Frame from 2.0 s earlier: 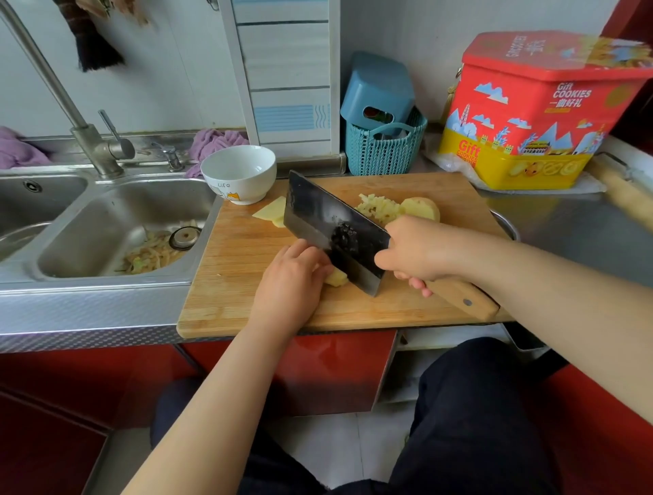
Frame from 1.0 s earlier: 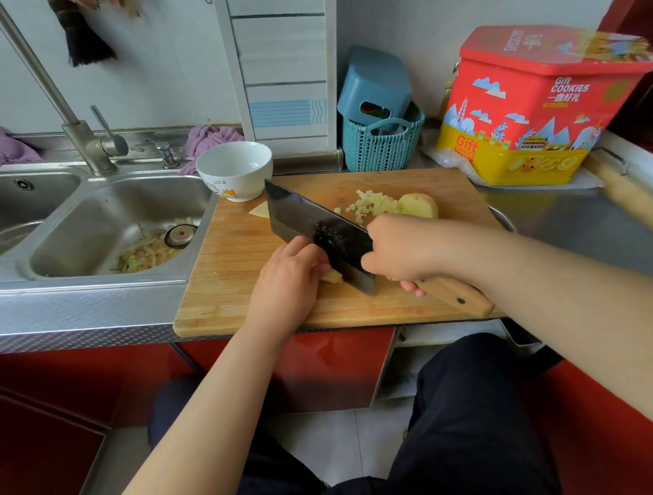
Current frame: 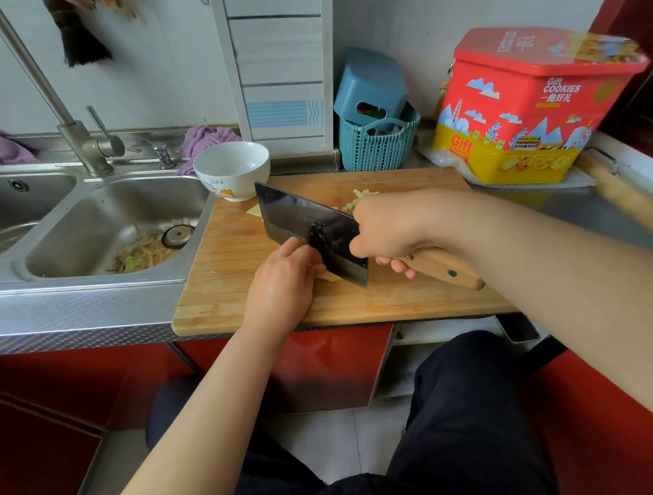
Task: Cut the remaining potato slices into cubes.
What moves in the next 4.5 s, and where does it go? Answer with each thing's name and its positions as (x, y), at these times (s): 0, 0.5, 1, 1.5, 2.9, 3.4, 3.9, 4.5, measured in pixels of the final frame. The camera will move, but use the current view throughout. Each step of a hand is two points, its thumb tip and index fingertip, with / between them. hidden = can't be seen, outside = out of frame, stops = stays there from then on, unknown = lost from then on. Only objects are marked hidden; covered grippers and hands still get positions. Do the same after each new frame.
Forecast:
cleaver with wooden handle: (320, 233) (333, 236) (332, 225) (324, 246) (354, 211) (382, 203) (380, 206) (375, 213)
bunch of cut potato strips: (328, 276) (328, 276) (328, 276) (328, 276) (328, 276) (328, 276) (336, 251) (337, 249)
left hand: (318, 263)/(315, 265) (319, 265)/(315, 266) (310, 217)/(299, 213) (365, 208)/(336, 242) (416, 101)/(392, 132) (315, 285)/(362, 236) (329, 273)/(341, 230) (337, 262)/(329, 233)
right hand: (358, 238)/(371, 252) (372, 255)/(382, 262) (360, 242)/(369, 242) (338, 253)/(359, 252) (372, 216)/(383, 204) (403, 205)/(410, 213) (399, 204)/(406, 220) (394, 207)/(401, 221)

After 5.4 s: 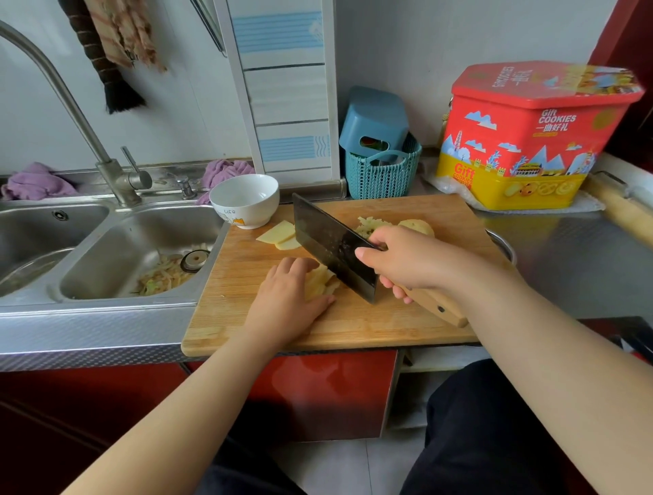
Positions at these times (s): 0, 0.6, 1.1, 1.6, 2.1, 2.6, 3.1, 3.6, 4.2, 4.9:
cleaver with wooden handle: (341, 249) (356, 238) (353, 246) (343, 250) (335, 239) (333, 257) (336, 238) (329, 256) (344, 245) (330, 244)
bunch of cut potato strips: (318, 282) (317, 281) (316, 281) (307, 282) (316, 281) (311, 284) (312, 282) (312, 287) (305, 287) (303, 291)
left hand: (333, 292)/(316, 260) (338, 267)/(337, 258) (312, 313)/(314, 261) (323, 307)/(319, 260) (325, 277)/(322, 276) (324, 277)/(318, 277) (319, 272)/(317, 274) (319, 275)/(314, 278) (315, 270)/(309, 270) (318, 281)/(316, 281)
right hand: (357, 249)/(361, 248) (371, 237)/(377, 234) (370, 243)/(372, 241) (362, 247)/(373, 267) (358, 238)/(375, 248) (359, 263)/(364, 264) (372, 257)/(372, 256) (364, 269)/(369, 274) (378, 264)/(384, 260) (363, 257)/(369, 262)

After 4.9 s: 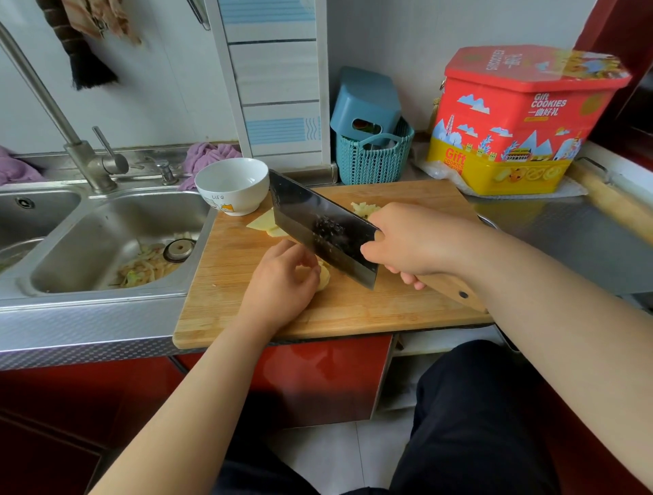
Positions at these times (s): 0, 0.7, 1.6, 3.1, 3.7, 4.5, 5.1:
cleaver with wooden handle: (330, 230) (333, 239) (316, 246) (315, 247) (307, 238) (314, 246) (300, 237)
bunch of cut potato strips: (319, 276) (320, 282) (315, 283) (306, 283) stops
left hand: (316, 267)/(313, 268) (317, 269)/(314, 269) (310, 270)/(306, 271) (304, 273)/(300, 273) stops
right hand: (365, 242)/(370, 247) (368, 253)/(369, 244) (353, 260)/(362, 264) (351, 260)/(363, 268) (346, 251)/(357, 261) (348, 259)/(354, 256) (337, 251)/(347, 260)

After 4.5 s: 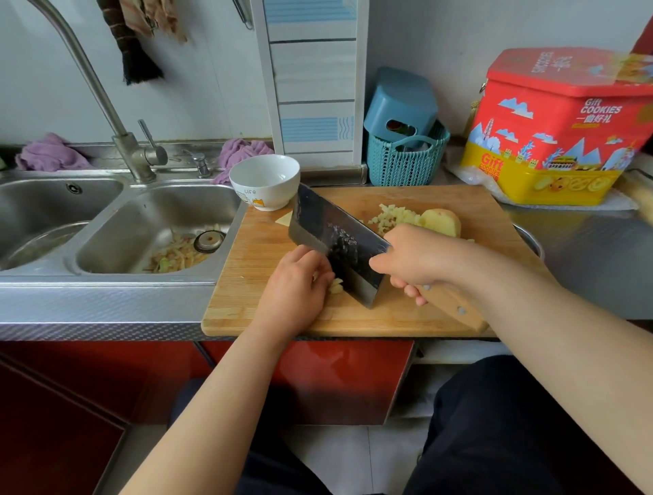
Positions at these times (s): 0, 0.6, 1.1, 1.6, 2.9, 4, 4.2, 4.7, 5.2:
cleaver with wooden handle: (342, 245) (329, 235) (327, 235) (327, 235) (326, 245) (341, 222) (336, 229) (326, 255) (323, 261)
bunch of cut potato strips: (333, 285) (331, 281) (325, 279) (327, 281) (323, 278) (335, 269) stops
left hand: (328, 273)/(326, 274) (329, 274)/(325, 273) (330, 283)/(331, 276) (319, 272)/(320, 274) (325, 281)/(323, 277) (316, 270)/(322, 265) (299, 261)/(308, 251) (278, 245)/(284, 237) (276, 245)/(281, 236)
right hand: (376, 260)/(381, 258) (365, 252)/(374, 261) (363, 249)/(371, 254) (364, 249)/(376, 262) (361, 258)/(369, 264) (375, 239)/(379, 248) (373, 245)/(375, 252) (361, 264)/(370, 269) (358, 270)/(367, 277)

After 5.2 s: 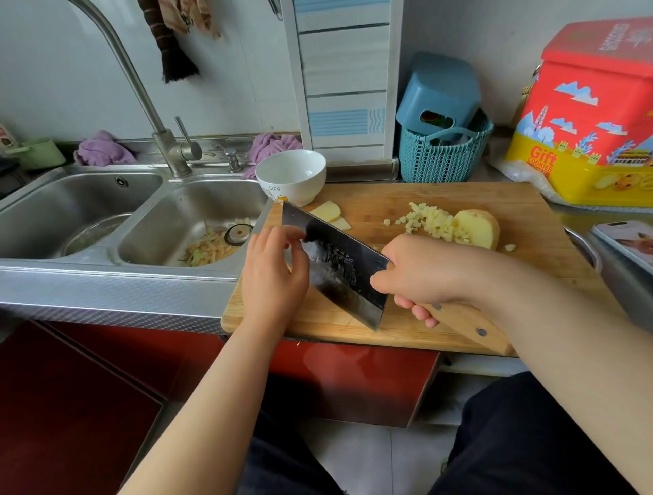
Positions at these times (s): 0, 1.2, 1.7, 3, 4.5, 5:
cleaver with wooden handle: (341, 265) (431, 210) (403, 202) (441, 240) (410, 193) (400, 197)
left hand: (295, 246)/(300, 237) (320, 213)/(322, 203) (345, 156)/(354, 148) (409, 203)/(409, 192) (338, 211)/(333, 194) (346, 233)/(323, 207)
right hand: (378, 277)/(387, 285) (456, 224)/(466, 235) (440, 216)/(413, 199) (454, 271)/(429, 237) (430, 202)/(423, 212) (419, 206)/(412, 212)

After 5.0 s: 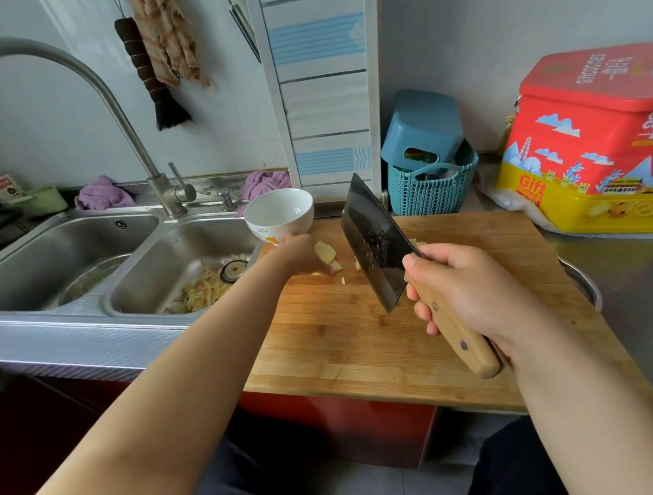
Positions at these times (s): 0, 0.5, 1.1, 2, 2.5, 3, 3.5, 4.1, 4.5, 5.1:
cleaver with wooden handle: (379, 247) (364, 257) (341, 278) (328, 291) (317, 289) (308, 295) (316, 287) (311, 285) (317, 286) (312, 289)
pair of flat potato slices: (325, 254) (311, 261) (284, 304) (291, 316) (285, 319) (298, 335) (304, 332) (310, 336) (306, 335) (302, 341)
left hand: (336, 272)/(313, 246) (310, 261)/(291, 242) (275, 280)/(276, 275) (308, 337)/(293, 268) (311, 332)/(301, 276) (332, 343)/(313, 301) (312, 341)/(314, 328) (317, 317)/(319, 318) (317, 318)/(317, 318) (315, 320)/(314, 321)
right hand: (398, 257)/(393, 262) (385, 269)/(377, 276) (363, 288)/(356, 297) (346, 300)/(342, 294) (333, 299)/(333, 286) (345, 322)/(351, 323) (356, 301)/(360, 300) (350, 299)/(361, 310) (357, 309)/(354, 306) (356, 306)/(362, 308)

